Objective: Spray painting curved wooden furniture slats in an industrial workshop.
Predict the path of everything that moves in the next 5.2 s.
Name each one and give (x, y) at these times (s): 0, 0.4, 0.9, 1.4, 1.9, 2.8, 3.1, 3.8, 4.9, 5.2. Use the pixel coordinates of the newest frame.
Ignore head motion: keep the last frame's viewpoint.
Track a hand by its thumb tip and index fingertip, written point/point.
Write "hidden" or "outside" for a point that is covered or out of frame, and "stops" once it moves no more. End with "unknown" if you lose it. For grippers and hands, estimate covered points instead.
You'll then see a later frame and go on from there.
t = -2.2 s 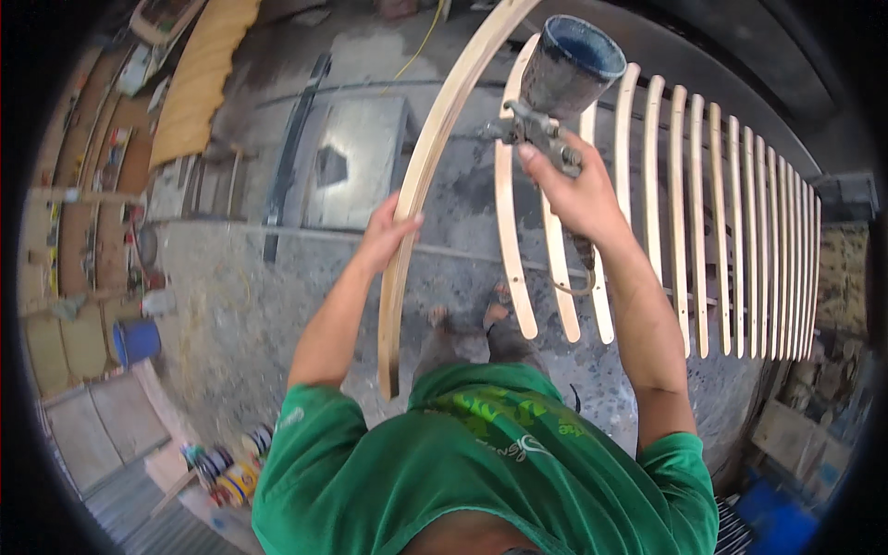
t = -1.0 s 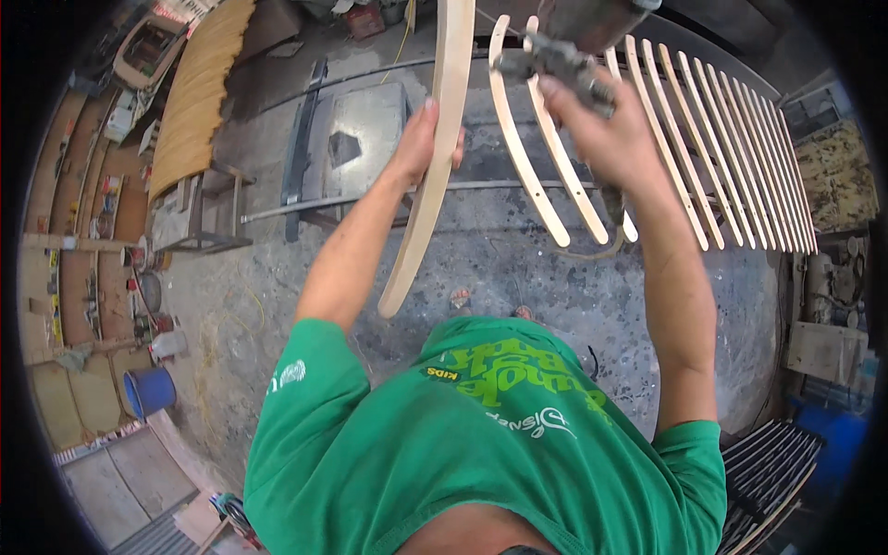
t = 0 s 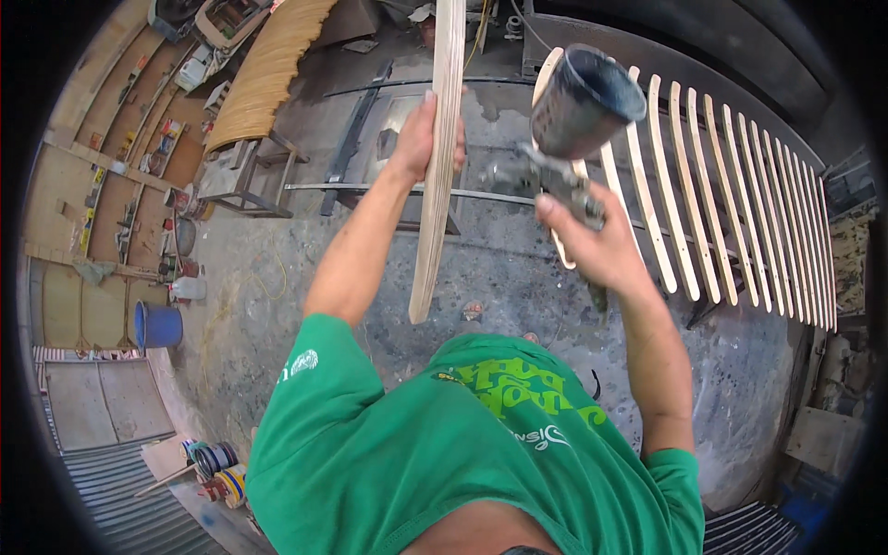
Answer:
curved wooden slat: (445, 125) (490, 109) (502, 116) (515, 136) (457, 124) (501, 140) (504, 138) (503, 127) (516, 143) (516, 143)
paint spray gun with cup: (566, 146) (651, 24) outside (634, 32) (587, 304) (568, 363) (563, 369) (616, 350) (581, 488) (572, 488)
left hand: (428, 92)/(465, 97) (442, 194)/(458, 201) (434, 251)/(442, 232) (449, 232)/(440, 204) (468, 135)/(454, 108) (511, 147)/(501, 124) (512, 150)/(502, 126) (496, 143)/(486, 129) (538, 392)/(540, 386) (540, 395)/(541, 391)
right hand: (541, 206)/(540, 197) (621, 42)/(622, 65) outside (628, 78)/(634, 84) (560, 331)/(571, 326) (540, 364)/(539, 374) (536, 372)/(535, 380) (582, 350)/(588, 353) (557, 469)/(558, 475) (548, 468)/(552, 473)

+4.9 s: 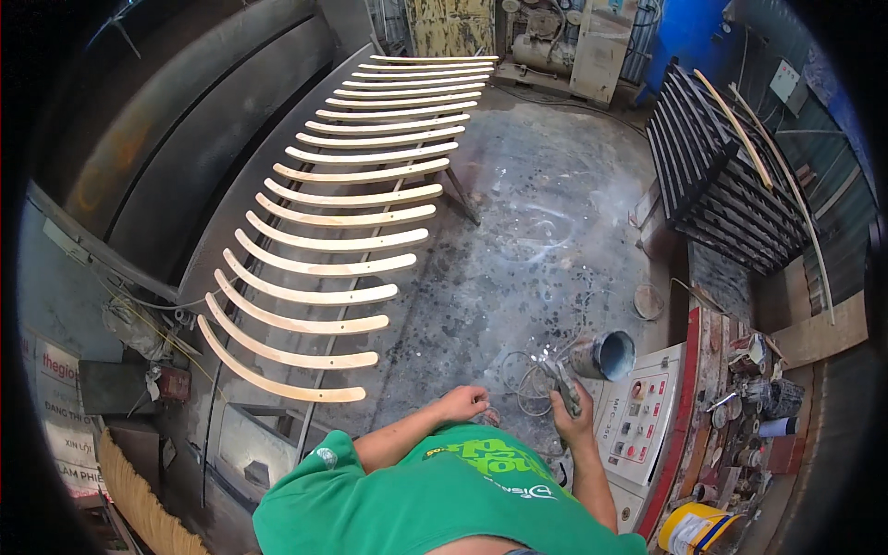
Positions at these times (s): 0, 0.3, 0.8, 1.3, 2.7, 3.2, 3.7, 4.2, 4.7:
paint spray gun with cup: (577, 368) (579, 375) (573, 380) (577, 480) outside outside outside outside outside
beige filter cloth: hidden hidden hidden hidden (718, 546) (719, 537) outside outside outside
left hand: (486, 404)/(483, 401) (489, 403)/(487, 400) (461, 384)/(462, 381) (488, 404)/(492, 405) outside outside outside outside outside
right hand: (552, 395)/(560, 393) (553, 402)/(561, 397) (539, 398)/(557, 385) (540, 498)/(554, 499) outside (710, 536)/(710, 534) (731, 547)/(730, 547) outside outside

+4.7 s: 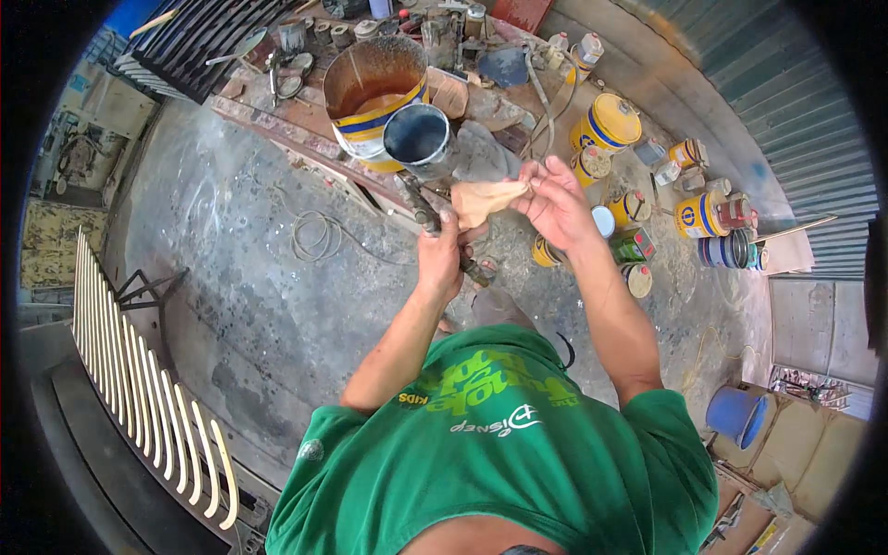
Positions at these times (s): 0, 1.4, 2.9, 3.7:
paint spray gun with cup: (418, 173) (531, 185) (570, 250) (579, 252)
beige filter cloth: (483, 200) (585, 259) (598, 331) (613, 329)
left hand: (452, 210)/(459, 218) (559, 255)/(540, 261) (571, 315)/(555, 318) (571, 314)/(560, 318)
right hand: (538, 181)/(552, 179) (569, 255)/(570, 254) (580, 320)/(581, 325) (613, 304)/(615, 309)

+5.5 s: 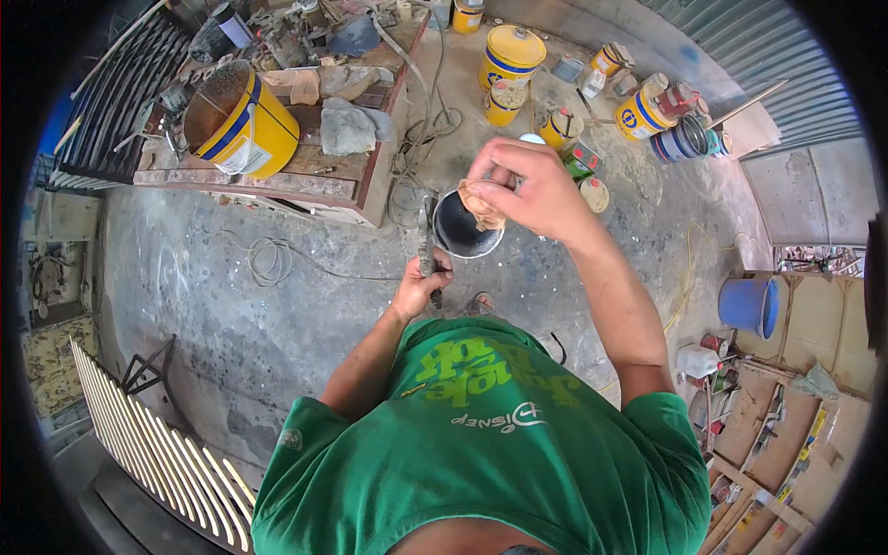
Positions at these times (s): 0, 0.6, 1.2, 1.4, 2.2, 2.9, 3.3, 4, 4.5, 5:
paint spray gun with cup: (444, 233) (454, 233) (500, 295) (482, 322) (502, 326) (499, 334) stops
beige filter cloth: (481, 205) (507, 191) hidden hidden (507, 310) (509, 318) stops
left hand: (449, 279)/(444, 274) (463, 280)/(463, 268) (499, 316)/(489, 307) (482, 335)/(473, 329) (509, 316)/(506, 310) (500, 313)/(497, 313) (493, 311)/(489, 312) (497, 312)/(500, 312) (503, 332)/(506, 308) (500, 336)/(503, 309)
right hand: (480, 190)/(484, 180) (514, 216)/(518, 203) (552, 283)/(553, 277) (522, 296)/(523, 293) (509, 311)/(512, 311) (514, 316)/(514, 317) (519, 319)/(520, 323) (525, 332)/(532, 333) (518, 337)/(518, 332) (511, 326)/(517, 325)

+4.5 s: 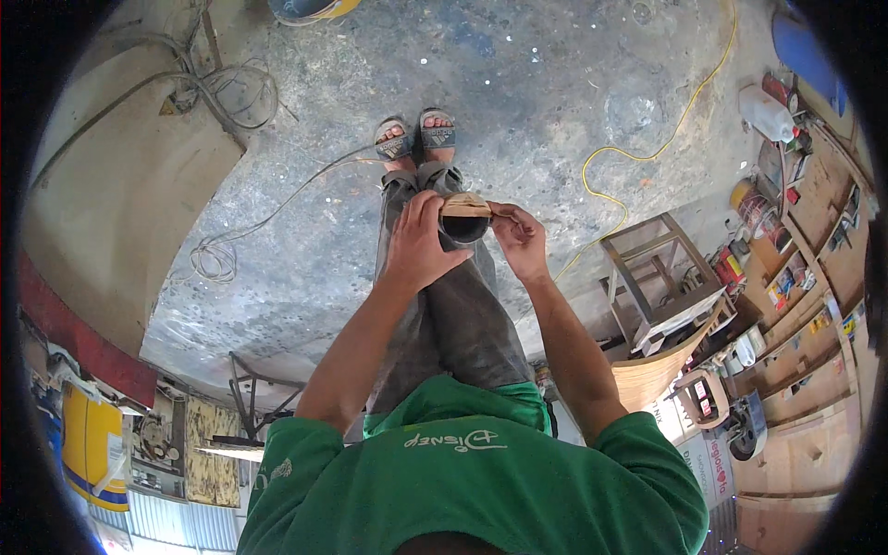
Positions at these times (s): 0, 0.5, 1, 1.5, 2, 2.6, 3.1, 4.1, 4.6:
paint spray gun with cup: (461, 228) (455, 227) (452, 228) (444, 229) (445, 226) (448, 223) (448, 222) (357, 214) (329, 207)
beige filter cloth: (466, 207) (461, 203) (460, 204) (459, 216) (464, 214) (468, 205) (465, 215) (337, 212) (277, 221)
left hand: (461, 243)/(444, 202) (462, 240)/(443, 194) (460, 239)/(443, 192) (457, 239)/(441, 192) (468, 247)/(445, 193) (459, 236)/(448, 194) (449, 235)/(445, 194) (357, 258)/(337, 164) (319, 273)/(253, 195)
right hand: (495, 220)/(491, 210) (471, 219)/(482, 211) (483, 224)/(489, 225) (456, 262)/(468, 267) (450, 251)/(457, 250) (464, 230)/(470, 233) (445, 262)/(450, 264) (392, 173)/(380, 149) (396, 189)/(373, 161)

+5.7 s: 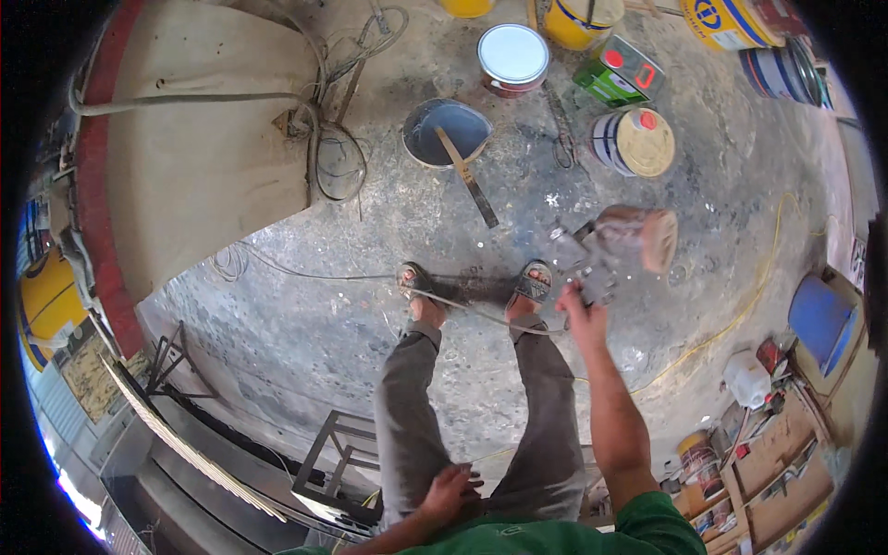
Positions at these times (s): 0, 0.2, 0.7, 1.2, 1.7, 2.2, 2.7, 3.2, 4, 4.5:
paint spray gun with cup: (608, 244) (599, 213) (570, 137) (570, 107) (562, 96) (558, 95) (566, 97) (565, 93) (570, 94) (578, 93)
beige filter cloth: (660, 241) (643, 194) (620, 109) (619, 80) (602, 69) (595, 66) (602, 69) (602, 67) (592, 70) (609, 70)
wooden stirring stick: (466, 176) (466, 176) (400, 140) (417, 135) (409, 132) (410, 138) (419, 137) (427, 133) (407, 137) (380, 153)
left hand: (461, 462)/(468, 460) (468, 290)/(451, 261) (419, 133)/(417, 130) (433, 135)/(426, 131) (419, 130)/(413, 129) (422, 134)/(417, 135) (427, 128)/(423, 126) (435, 125)/(434, 127) (409, 129)/(406, 130) (368, 140)/(365, 134)
right hand: (566, 288)/(565, 289) (570, 247)/(567, 249) (542, 175)/(549, 160) (549, 149)/(551, 139) (544, 135)/(545, 130) (542, 133)/(541, 125) (546, 134)/(544, 128) (547, 130)/(548, 124) (556, 128)/(561, 121) (565, 124)/(568, 118)

